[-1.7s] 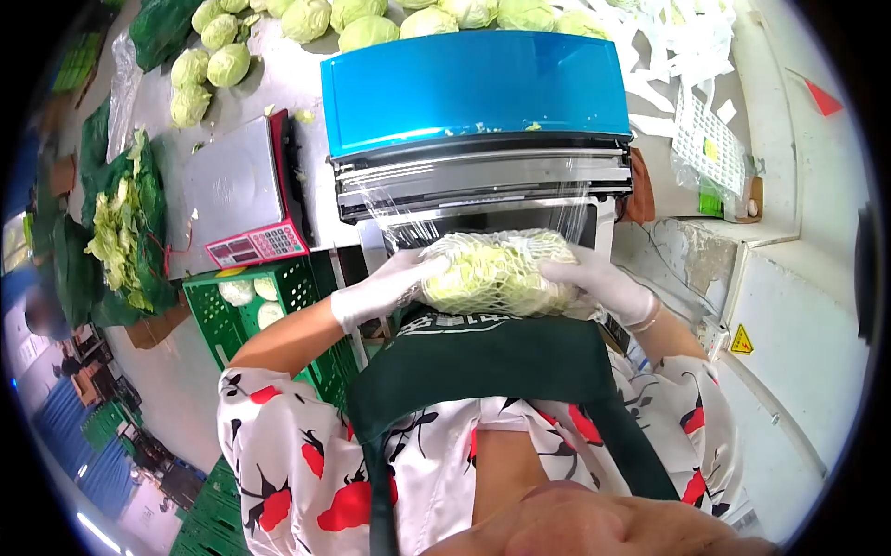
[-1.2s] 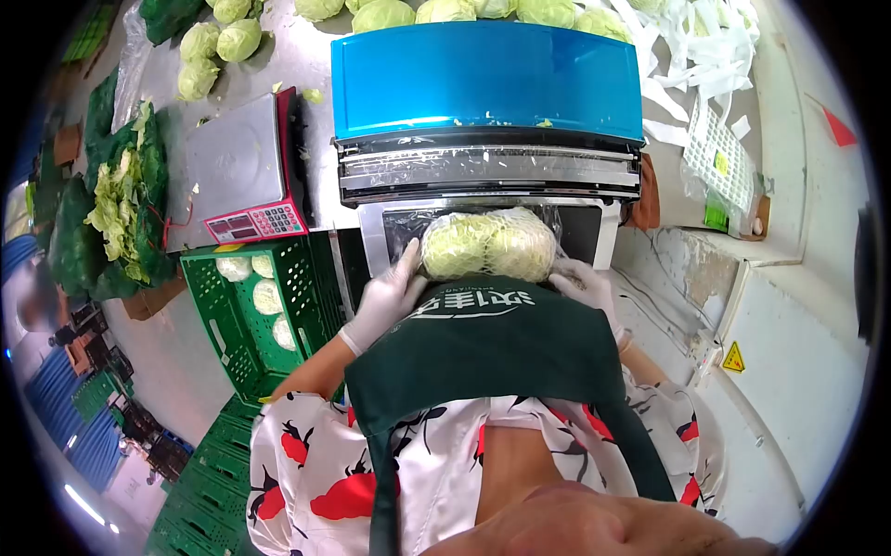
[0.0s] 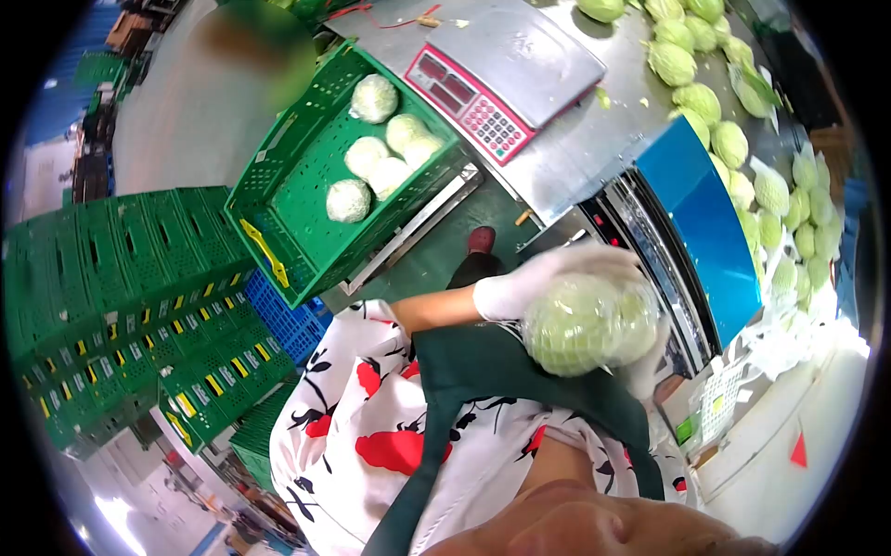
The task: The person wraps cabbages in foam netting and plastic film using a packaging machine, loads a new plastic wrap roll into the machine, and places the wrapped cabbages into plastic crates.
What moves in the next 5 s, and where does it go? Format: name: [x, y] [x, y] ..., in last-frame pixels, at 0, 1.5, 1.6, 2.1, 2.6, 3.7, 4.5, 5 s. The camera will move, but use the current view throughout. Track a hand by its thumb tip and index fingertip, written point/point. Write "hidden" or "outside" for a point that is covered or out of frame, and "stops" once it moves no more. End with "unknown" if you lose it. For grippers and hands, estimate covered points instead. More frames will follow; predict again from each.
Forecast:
oblong film-wrapped cabbage pack: [590, 322] hidden hidden hidden hidden hidden hidden [334, 219]
round cabbage in foam net: hidden [763, 183] [767, 185] [791, 184] [727, 251] [775, 280] [638, 346] [624, 320]
left hand: [581, 235]/[630, 258] [670, 86]/[676, 61] [708, 121]/[719, 103] [744, 172]/[749, 157] [715, 262]/[729, 212] [737, 281]/[764, 187] [645, 336]/[625, 324] [583, 295]/[601, 283]
right hand: [648, 308]/[629, 282] [779, 170]/[781, 193] [778, 163]/[786, 196] [803, 187]/[797, 169] [733, 263]/[735, 262] [755, 376]/[776, 347] [660, 366]/[636, 348] [639, 381]/[639, 378]

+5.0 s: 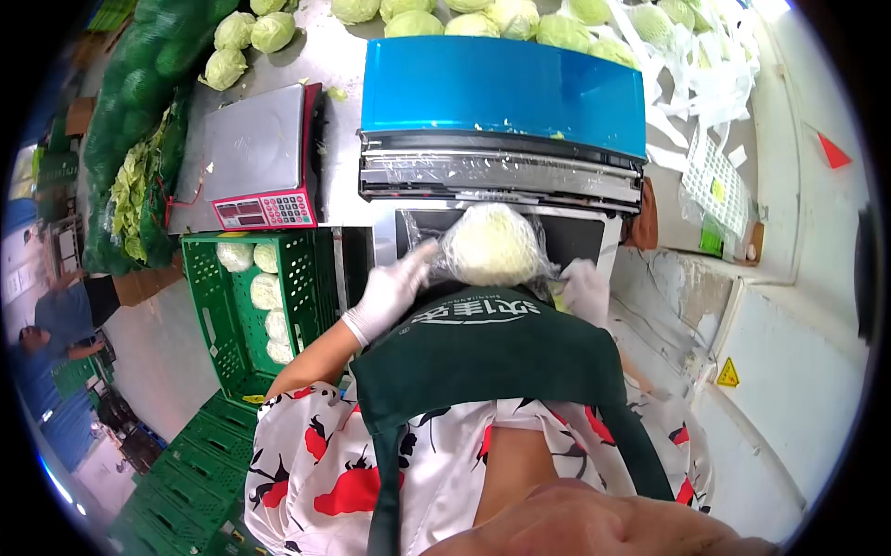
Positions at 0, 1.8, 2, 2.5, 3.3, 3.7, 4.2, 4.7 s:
round cabbage in foam net: [490, 245] [333, 291] [247, 308] [244, 310] stops
cabbage in long-tailed foam net: outside outside outside outside [352, 25] [241, 151] stops
left hand: [423, 268]/[429, 244] [291, 296]/[304, 273] [224, 311]/[236, 291] [210, 226]/[214, 225] [339, 36]/[344, 27] [247, 158]/[230, 163] [315, 182]/[288, 163] [453, 56]/[445, 26]
right hand: [571, 274]/[569, 271] [440, 202]/[438, 185] [513, 82]/[518, 72] outside outside [243, 148]/[253, 126] [365, 28]/[375, 28] outside

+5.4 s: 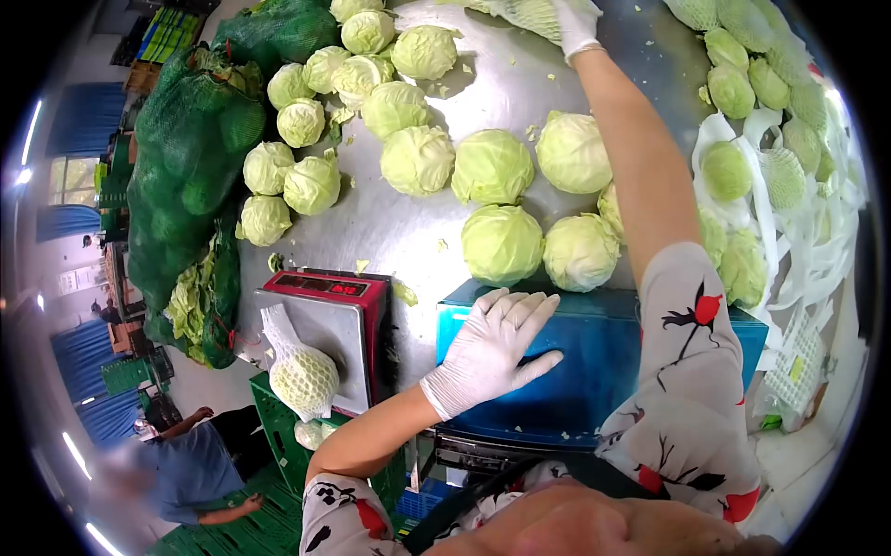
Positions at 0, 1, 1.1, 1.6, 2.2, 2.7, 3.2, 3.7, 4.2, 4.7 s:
large cabbage in foam net: [540, 13] [631, 425] [631, 425] [631, 425] [610, 441] [542, 499] [545, 491] [547, 507] [495, 530] [313, 485]
left hand: [552, 353]/[552, 296] [543, 489]/[512, 456] [489, 473]/[450, 457] outside [584, 513]/[586, 438] [527, 528]/[529, 499] [482, 523]/[491, 515] [510, 518]/[514, 512] [431, 553]/[467, 551] [295, 496]/[300, 481]
right hand: outside [659, 482]/[721, 444] [675, 480]/[720, 468] outside [620, 512]/[643, 445] [561, 531]/[551, 513] [596, 526]/[592, 523] [537, 532]/[530, 519] [513, 530]/[510, 523] [526, 497]/[526, 484]

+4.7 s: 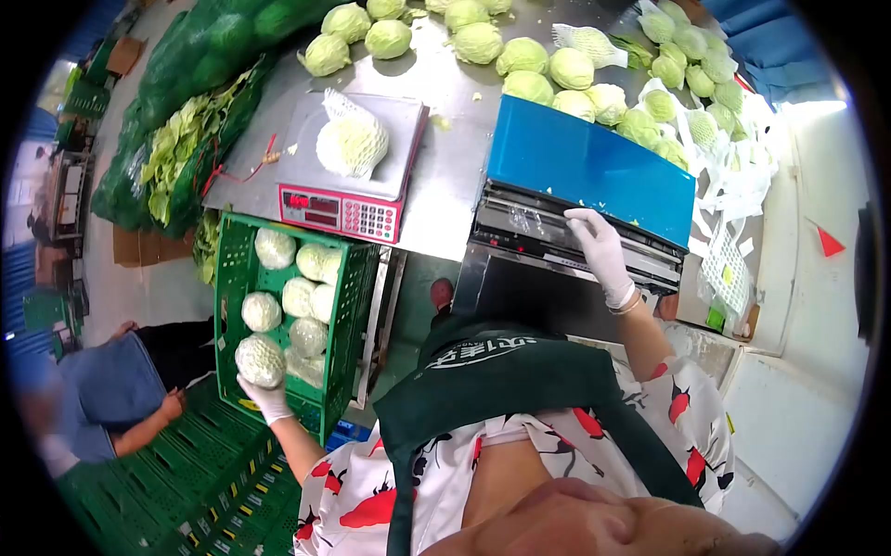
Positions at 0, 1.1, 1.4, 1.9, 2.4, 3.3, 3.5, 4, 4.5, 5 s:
cabbage in long-tailed foam net: [351, 142] [630, 159] [632, 159] [632, 159] [632, 159] [591, 137] [449, 114] [346, 153] stops
blue wrapping machine lid: [593, 163] [593, 163] [593, 163] [593, 163] [593, 163] [593, 163] [593, 163] [593, 163] [593, 163] [622, 128]
left hand: [243, 360]/[252, 342] [618, 152]/[600, 127] [528, 174]/[524, 149] [525, 214]/[515, 181] [531, 227]/[537, 224] [588, 139]/[579, 128] [451, 122]/[451, 102] [410, 155]/[388, 135] [507, 196]/[496, 149] [542, 186]/[533, 138]
right hand: [574, 222]/[570, 215] [658, 155]/[645, 152] [656, 219]/[659, 207] [613, 227]/[612, 220] [624, 244]/[627, 242] [633, 154]/[625, 137] [638, 186]/[644, 160] [678, 247]/[690, 241] [681, 243]/[692, 247] [734, 182]/[735, 196]

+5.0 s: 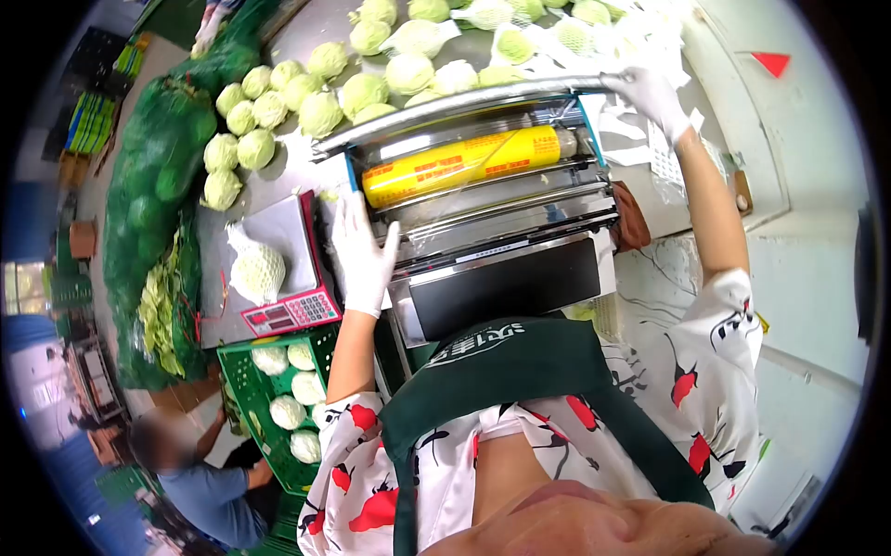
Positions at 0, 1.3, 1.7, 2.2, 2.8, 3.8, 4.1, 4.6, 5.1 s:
blue wrapping machine lid: [459, 108] [451, 82] stops
left hand: [396, 224]/[358, 194] [476, 184]/[475, 173] [482, 176]/[471, 137] [475, 183]/[468, 139] [472, 184]/[462, 140] [474, 182]/[462, 140] [475, 180]/[462, 140] [471, 184]/[461, 142] [478, 171]/[475, 138]
right hand: [605, 79]/[620, 91] [520, 158]/[519, 153] [535, 168]/[530, 164] [535, 162]/[536, 160] [548, 156]/[543, 145] [562, 153]/[559, 151] [562, 149]/[558, 144] [591, 190]/[588, 185] [559, 154]/[552, 142]

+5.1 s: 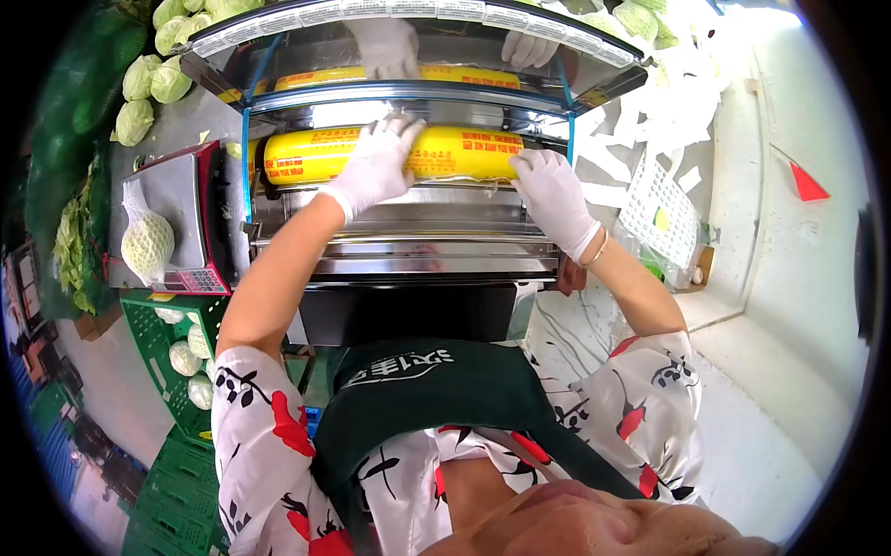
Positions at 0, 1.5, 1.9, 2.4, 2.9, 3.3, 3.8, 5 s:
left hand: [410, 169]/[419, 125] [400, 196]/[390, 180] [390, 208]/[396, 199] [381, 186]/[386, 175] [386, 208]/[391, 186] [412, 178]/[421, 119] [413, 173]/[419, 115] [414, 194]/[434, 138]
right hand: [522, 184]/[517, 167] [471, 210]/[477, 202] [471, 182]/[465, 141] [482, 178]/[480, 170] [487, 206]/[474, 195] [537, 161]/[536, 144] [543, 167]/[536, 116] [522, 200]/[518, 180]

